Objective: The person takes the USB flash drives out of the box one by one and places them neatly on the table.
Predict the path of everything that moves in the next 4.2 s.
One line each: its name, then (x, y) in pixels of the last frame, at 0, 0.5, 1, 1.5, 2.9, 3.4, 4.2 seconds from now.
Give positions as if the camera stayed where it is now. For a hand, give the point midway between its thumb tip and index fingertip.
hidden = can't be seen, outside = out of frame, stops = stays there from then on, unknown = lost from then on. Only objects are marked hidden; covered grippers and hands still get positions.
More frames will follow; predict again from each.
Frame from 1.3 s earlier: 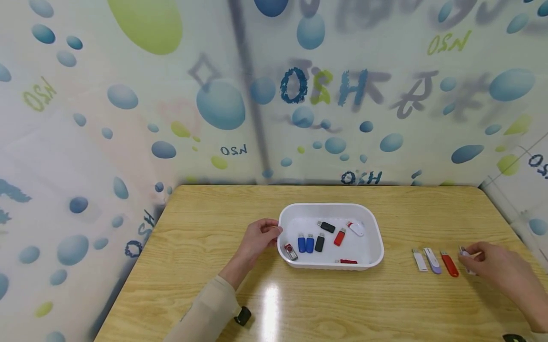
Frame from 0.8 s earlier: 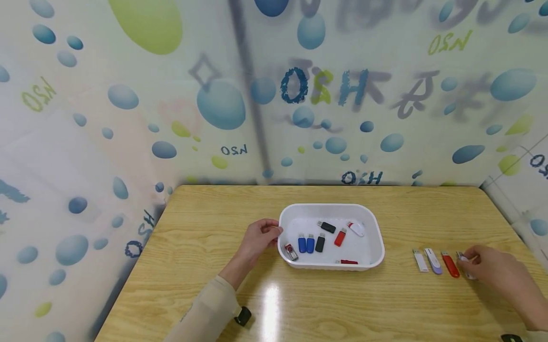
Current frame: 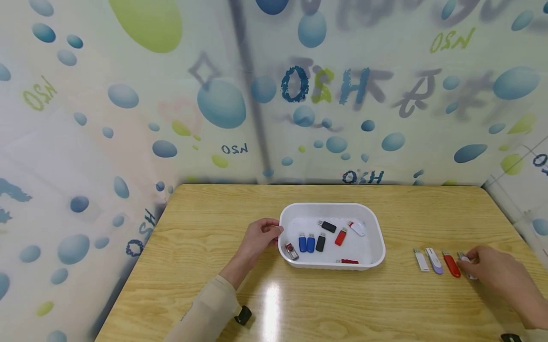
dark red USB flash drive: (348, 261) (348, 261) (348, 261) (348, 261) (343, 254) (345, 254) (349, 248)
right hand: (462, 267) (434, 242) (369, 243) (345, 245) (339, 258) stops

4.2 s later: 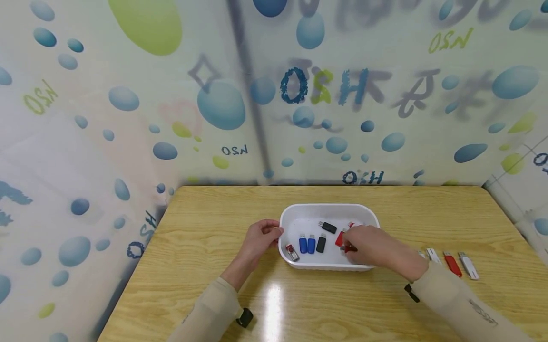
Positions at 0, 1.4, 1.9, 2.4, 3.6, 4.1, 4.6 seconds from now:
dark red USB flash drive: (349, 249) (403, 231) (436, 229) (469, 239) (487, 263) (486, 263) (488, 269)
right hand: (343, 255) (391, 234) (426, 231) (459, 242) (485, 269) (481, 270) (485, 257)

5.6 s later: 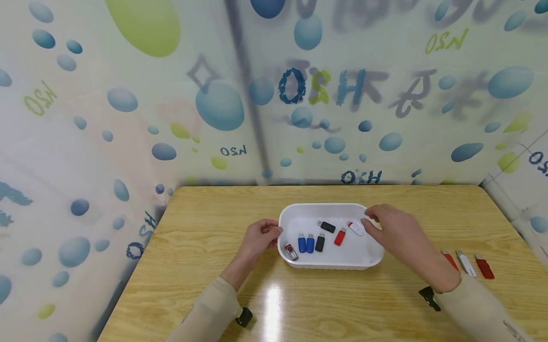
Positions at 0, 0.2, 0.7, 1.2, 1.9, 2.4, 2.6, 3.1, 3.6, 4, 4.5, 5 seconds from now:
white USB flash drive with red end: (356, 228) (356, 228) hidden hidden hidden hidden hidden hidden (364, 216) (385, 217) (409, 221) (436, 228)
right hand: (362, 221) (352, 222) (339, 223) (341, 224) (345, 224) (345, 227) (345, 226) (347, 224) (358, 218) (377, 217) (402, 220) (428, 227)

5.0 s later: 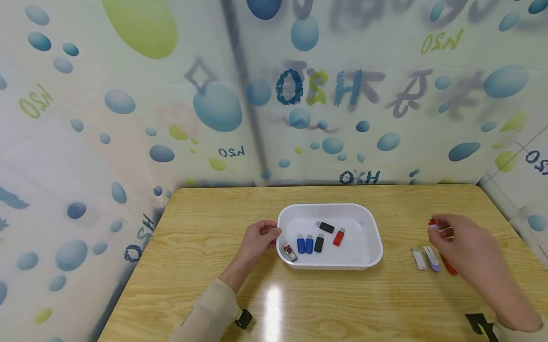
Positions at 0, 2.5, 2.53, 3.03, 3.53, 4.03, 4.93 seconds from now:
white USB flash drive with red end: (434, 227) hidden hidden hidden (499, 266) stops

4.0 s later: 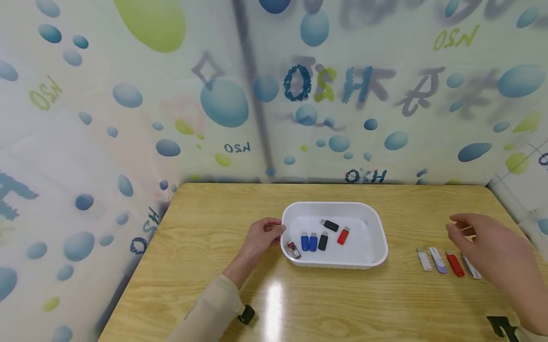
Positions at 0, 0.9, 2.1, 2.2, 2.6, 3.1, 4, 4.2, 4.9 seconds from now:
red and metal swivel USB flash drive: (294, 250) (294, 250) (296, 246) (296, 246) (294, 245) (305, 240) (327, 229) (335, 229) (387, 232)
right hand: (443, 225) (329, 237) (293, 247) (293, 247) (292, 248) (292, 248) (316, 235) (324, 234) (376, 233)

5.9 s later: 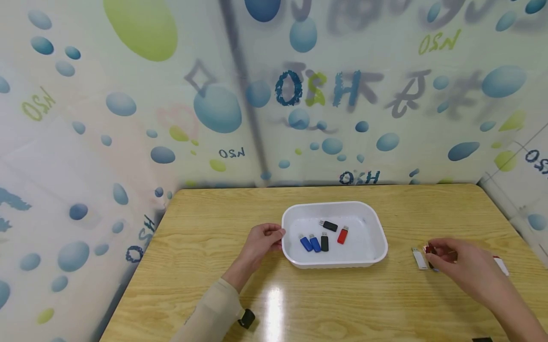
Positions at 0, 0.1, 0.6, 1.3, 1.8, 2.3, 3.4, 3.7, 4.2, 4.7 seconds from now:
red and metal swivel USB flash drive: (431, 250) (432, 252) (430, 269) (427, 279) (428, 280) (430, 291) (430, 291) (430, 291) hidden hidden
right hand: (421, 250) (422, 253) (422, 268) (423, 280) (422, 280) (422, 263) (352, 221) (341, 221) (338, 229) (336, 233)

